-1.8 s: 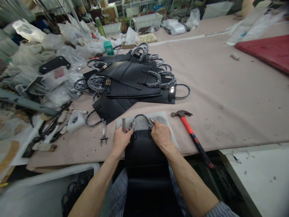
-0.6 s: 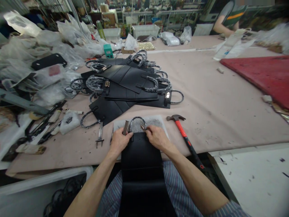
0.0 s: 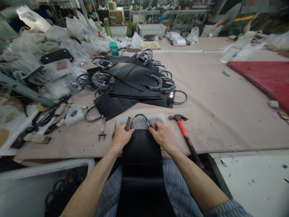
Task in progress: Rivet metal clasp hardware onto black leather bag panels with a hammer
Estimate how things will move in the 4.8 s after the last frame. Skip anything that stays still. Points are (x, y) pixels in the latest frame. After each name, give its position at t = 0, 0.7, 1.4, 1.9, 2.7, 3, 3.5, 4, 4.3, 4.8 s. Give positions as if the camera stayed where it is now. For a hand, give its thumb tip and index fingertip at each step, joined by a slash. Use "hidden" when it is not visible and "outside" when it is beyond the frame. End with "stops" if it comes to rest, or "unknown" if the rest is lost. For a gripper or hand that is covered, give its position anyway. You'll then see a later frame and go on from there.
narrow two-pronged steel punch: (128, 125) (123, 127) (133, 129) (133, 129) (134, 128) (134, 127) (134, 128) (135, 128) (135, 128) (138, 130)
left hand: (133, 129)/(129, 131) (128, 125)/(125, 124) (139, 134)/(139, 131) (141, 131)/(138, 129) (141, 130)/(139, 129) (141, 130)/(138, 128) (141, 131)/(139, 129) (142, 131)/(140, 129) (141, 132)/(140, 129) (142, 133)/(143, 131)
right hand: (150, 128)/(151, 130) (153, 131)/(154, 123) (155, 133)/(155, 131) (157, 133)/(155, 131) (157, 133)/(155, 131) (157, 133)/(155, 131) (157, 133)/(155, 131) (160, 136)/(158, 131) (175, 143)/(173, 137) (186, 142)/(188, 138)

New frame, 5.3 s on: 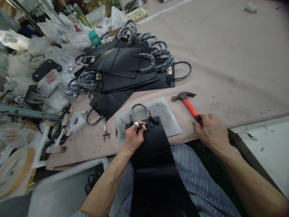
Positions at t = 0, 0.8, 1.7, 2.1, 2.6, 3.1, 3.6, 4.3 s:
black leather bag panel with handles: (153, 158) (151, 159) (151, 159) (150, 158) (149, 158) stops
narrow two-pronged steel punch: (140, 126) (157, 129) (157, 123) (156, 124) (148, 123) (145, 120) (148, 120) (144, 122)
left hand: (143, 127)/(145, 125) (142, 136)/(143, 131) (139, 140)/(141, 136) (139, 139)/(141, 136) (139, 140)/(141, 136) (138, 140)/(140, 136) (142, 130)/(142, 121) (143, 126)/(146, 124)
right hand: (195, 121)/(198, 118) (151, 125)/(151, 129) (154, 118)/(157, 122) (152, 121)/(155, 125) (142, 120)/(145, 127) (139, 119)/(145, 125) (141, 120)/(145, 124) (139, 129)/(142, 124)

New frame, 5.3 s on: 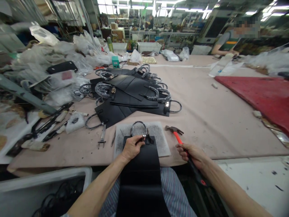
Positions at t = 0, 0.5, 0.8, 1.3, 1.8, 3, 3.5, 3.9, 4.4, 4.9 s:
red and black claw hammer: (184, 151) (179, 142) (177, 145) (183, 140) (182, 145) stops
narrow two-pronged steel punch: (144, 138) (144, 138) (143, 139) (142, 139) (141, 139) (114, 134) (101, 126) (92, 134) stops
wide two-pronged steel punch: (103, 136) (103, 136) (103, 136) (103, 136) (103, 136) (103, 136) (103, 136) (103, 136) (110, 127) (121, 131)
left hand: (143, 143)/(145, 141) (142, 143)/(145, 141) (142, 143)/(145, 141) (143, 142)/(145, 141) (144, 142)/(146, 138) (123, 134)/(119, 133) (106, 130)/(104, 131) (104, 132)/(100, 135) (116, 130)/(112, 130) (129, 133)/(128, 132)
right hand: (177, 146)/(179, 148) (176, 143)/(181, 150) (173, 146)/(180, 153) (180, 140)/(185, 148) (165, 141)/(165, 132) (148, 140)/(149, 134) stops

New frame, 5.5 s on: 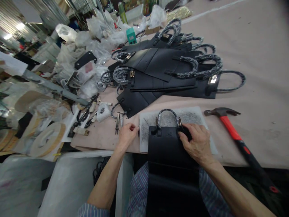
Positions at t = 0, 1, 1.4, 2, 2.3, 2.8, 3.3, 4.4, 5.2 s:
red and black claw hammer: (237, 139) (237, 139) (237, 139) (237, 139) (237, 139) (237, 139) (249, 138) (257, 146) (243, 137)
thin metal hole punch: (139, 131) (163, 124) (164, 127) (165, 128) (164, 128) (167, 131) (168, 132) (169, 130) (149, 120)
left hand: (135, 128)/(135, 129) (168, 125)/(164, 124) (166, 129)/(167, 129) (166, 129)/(168, 130) (167, 131)/(169, 131) (168, 134)/(172, 134) (168, 134)/(172, 134) (168, 134)/(173, 133) (150, 115)/(153, 120)
right hand: (181, 132)/(181, 126) (182, 132)/(181, 126) (182, 132)/(181, 125) (182, 132)/(182, 125) (182, 132)/(182, 126) (230, 140)/(238, 133) (245, 136)/(241, 145) (241, 151)/(253, 161) (175, 138)/(180, 123)

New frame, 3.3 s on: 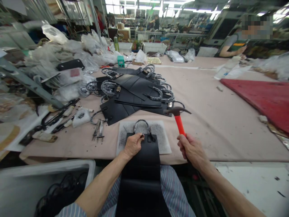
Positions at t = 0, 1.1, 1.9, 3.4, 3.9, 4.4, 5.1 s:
black leather bag panel with handles: (141, 169) (141, 169) (143, 166) (92, 194) outside hidden hidden
thin metal hole punch: (142, 136) (143, 136) (128, 125) (112, 135) stops
left hand: (142, 137)/(145, 137) (142, 138)/(145, 137) (131, 121)/(132, 125) (36, 201)/(46, 187) unknown
right hand: (180, 135)/(179, 141) (178, 142)/(183, 149) (147, 142)/(151, 130) (134, 141)/(136, 133) (132, 148)/(134, 141) (150, 136)/(148, 133) (151, 136)/(147, 132)

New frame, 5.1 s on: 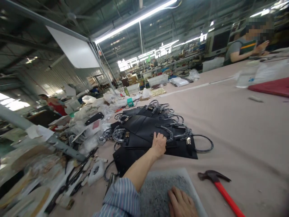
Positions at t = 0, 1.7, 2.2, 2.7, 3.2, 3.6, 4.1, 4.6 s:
black leather bag panel with clasp: (144, 128) (209, 176) (152, 158) (153, 159) stops
left hand: (165, 145)/(165, 141) outside (142, 203)/(140, 194) (139, 198)/(138, 194) (136, 201)/(137, 198) (107, 192)/(107, 191) (116, 191)/(111, 195) (115, 192)/(110, 196)
right hand: (176, 201)/(168, 193) (203, 164)/(185, 139) (159, 201)/(158, 186) (163, 211)/(158, 198) (164, 202)/(161, 197) (166, 202)/(164, 197) (168, 201)/(165, 196) (170, 201)/(165, 195)

